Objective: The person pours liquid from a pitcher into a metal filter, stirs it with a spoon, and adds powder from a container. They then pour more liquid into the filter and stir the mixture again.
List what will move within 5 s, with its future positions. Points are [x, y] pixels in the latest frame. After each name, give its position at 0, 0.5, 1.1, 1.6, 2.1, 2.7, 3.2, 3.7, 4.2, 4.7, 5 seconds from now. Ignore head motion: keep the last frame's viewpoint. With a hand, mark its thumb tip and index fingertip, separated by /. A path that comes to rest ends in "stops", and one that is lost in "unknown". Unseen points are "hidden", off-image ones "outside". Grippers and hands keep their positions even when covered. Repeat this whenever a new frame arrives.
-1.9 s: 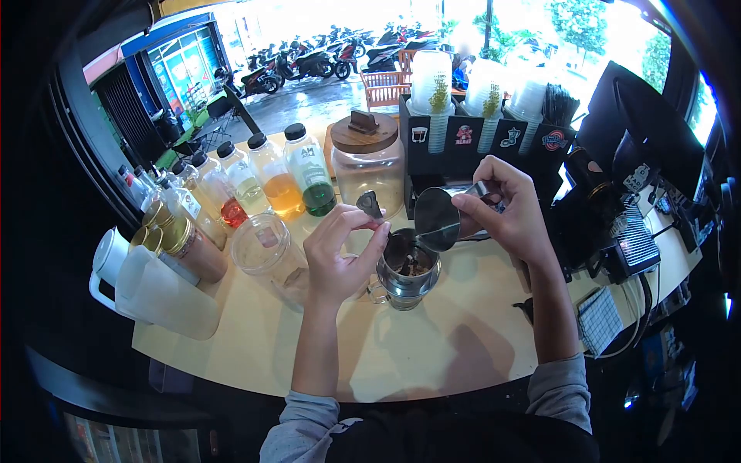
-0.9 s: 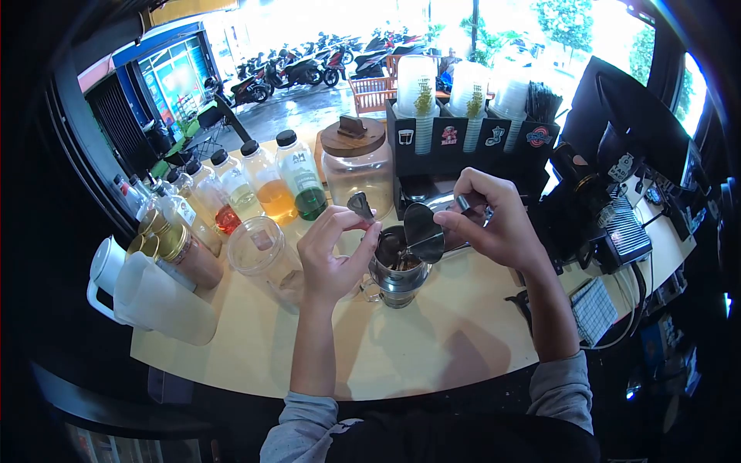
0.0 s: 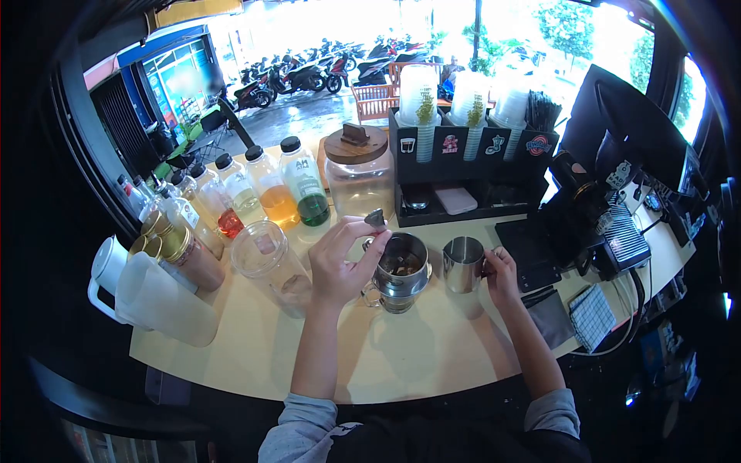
metal spoon: [374, 220] [435, 246] [440, 257] [437, 239] [443, 233] [427, 225] [432, 249] [438, 252] [445, 256] [453, 248] [452, 252]
left hand: [385, 233]/[377, 228] [423, 256]/[420, 244] [408, 289]/[392, 239] [404, 285]/[393, 230] [397, 285]/[389, 228] [401, 277]/[385, 225] [404, 274]/[385, 224] [405, 276]/[388, 222] [406, 276]/[384, 229] [413, 275]/[388, 227] [412, 274]/[388, 226]
right hand: [484, 250]/[493, 262] [453, 265]/[452, 223] [448, 261]/[441, 258] [471, 238]/[454, 241] [476, 187]/[455, 192] [448, 200]/[443, 205] [454, 240]/[458, 239] [459, 249]/[456, 246] [464, 254]/[466, 248] [482, 253]/[472, 247] [485, 259]/[467, 252]

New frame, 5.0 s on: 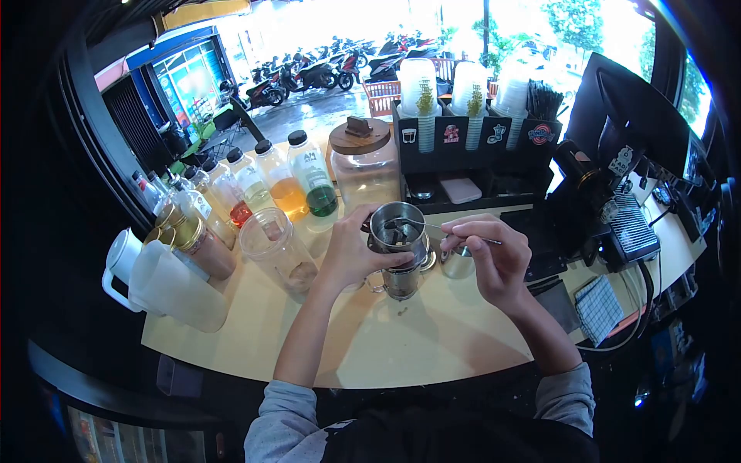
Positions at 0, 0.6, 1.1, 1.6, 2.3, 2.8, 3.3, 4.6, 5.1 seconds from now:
metal spoon: [440, 229] [426, 217] [426, 226] [431, 230] [475, 251] [444, 286] [437, 292] [445, 301] [445, 301]
metal drip coffee filter: [397, 233] [394, 232] [394, 233] [394, 229] [399, 243] [398, 246] stops
left hand: [410, 256]/[387, 210] [404, 257]/[383, 210] [403, 258]/[384, 209] [400, 254]/[383, 203] [408, 267]/[389, 219] [401, 274]/[375, 211] [336, 272]/[316, 246] [318, 282]/[269, 254] [319, 284]/[269, 255]
right hand: [472, 235]/[455, 229] [446, 198]/[437, 206] [443, 209]/[438, 217] [449, 231]/[445, 223] [501, 260]/[485, 247] [452, 303]/[445, 291] [451, 305]/[448, 300] [294, 266]/[297, 258] [295, 248]/[301, 247]

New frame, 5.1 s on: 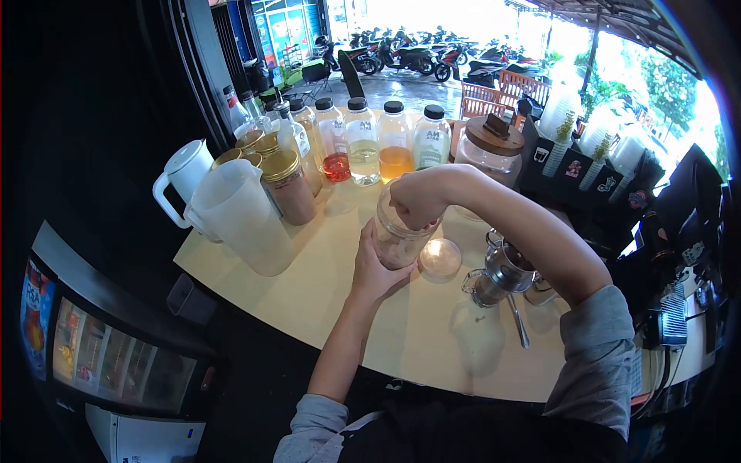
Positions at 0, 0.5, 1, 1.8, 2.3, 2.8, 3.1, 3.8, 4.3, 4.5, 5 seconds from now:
clear plastic powder container: [401, 231] [401, 228] [397, 224] [390, 218] stops
white plastic spoon: hidden [416, 225] [428, 214] [454, 177] [554, 212] [567, 239] [563, 237] [556, 259] [476, 168] [411, 178] hidden
right hand: [419, 223]/[424, 223] [429, 214]/[432, 216] [446, 204]/[435, 206] [497, 170]/[486, 171] [593, 213]/[582, 211] [604, 242]/[596, 237] [604, 242]/[595, 237] [590, 279]/[588, 261] [529, 164]/[515, 154] [434, 163]/[423, 162] [491, 197]/[485, 178]

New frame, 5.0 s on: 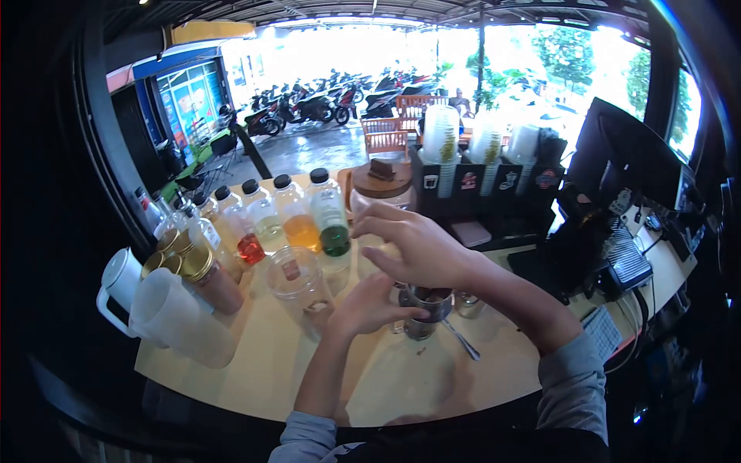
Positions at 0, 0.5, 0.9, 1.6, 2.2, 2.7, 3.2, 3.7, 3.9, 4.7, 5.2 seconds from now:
stainless steel pitcher: [469, 304] [469, 304] [476, 294] [476, 252] [467, 254] [466, 256] [466, 258] [467, 256] [466, 258] [466, 254] [470, 247]
left hand: [423, 319]/[410, 269] [433, 312]/[422, 255] stops
right hand: [369, 255]/[360, 239] [508, 284]/[507, 275] [496, 290]/[495, 299] [487, 234]/[499, 238] [470, 243]/[489, 238] [469, 244]/[487, 238] [469, 247]/[485, 238] [471, 243]/[487, 235] [468, 247]/[481, 239] [468, 244]/[488, 236] [470, 239]/[488, 232]

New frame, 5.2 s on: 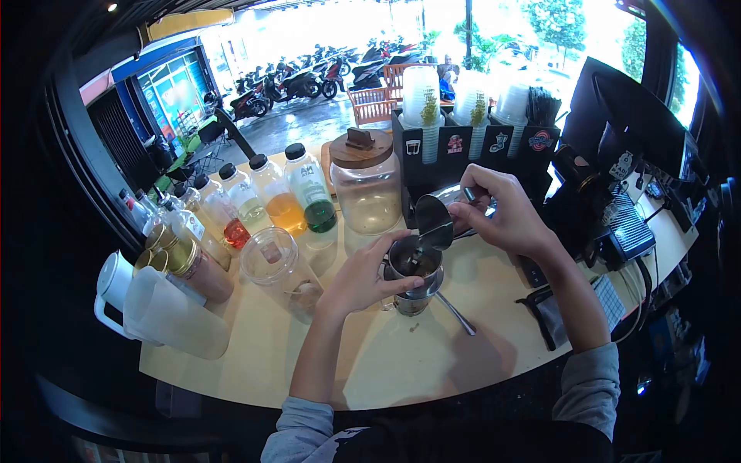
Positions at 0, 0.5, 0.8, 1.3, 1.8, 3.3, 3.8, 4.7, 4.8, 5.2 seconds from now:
stainless steel pitcher: [447, 218] [461, 221] [453, 225] [452, 222] [471, 236] [457, 238] stops
metal spoon: [456, 314] [456, 314] [456, 314] [456, 314] [456, 314] hidden [435, 247] [426, 259] [424, 253] [429, 255]
right hand: [453, 207]/[473, 198] [466, 207]/[486, 203] [458, 212]/[480, 202] [459, 210]/[480, 203] [488, 217]/[497, 222] [489, 285]/[488, 281] [468, 256]/[464, 249] [445, 288]/[443, 277] [442, 285]/[442, 275] [450, 285]/[453, 274]

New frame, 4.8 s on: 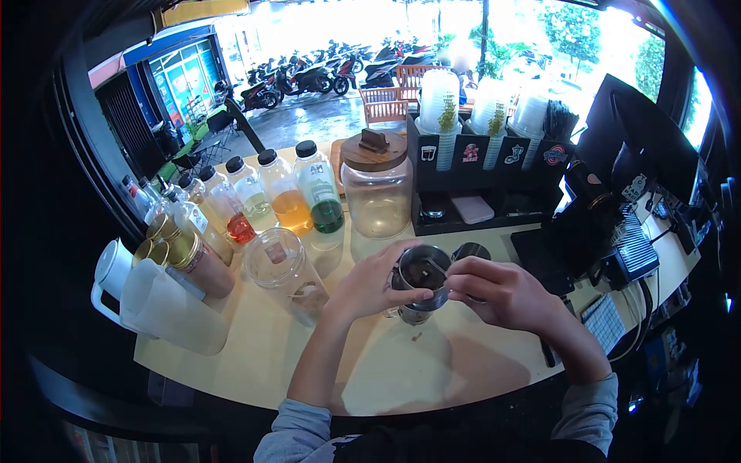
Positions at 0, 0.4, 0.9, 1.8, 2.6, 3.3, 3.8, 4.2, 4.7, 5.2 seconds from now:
right hand: [453, 301]/[455, 291] [462, 302]/[466, 291] [457, 305]/[460, 295] [456, 303]/[456, 292] [461, 287]/[460, 279] [480, 265]/[473, 271] [467, 272]/[466, 271] [457, 315]/[446, 302] [461, 317]/[460, 303] [460, 309]/[461, 297]

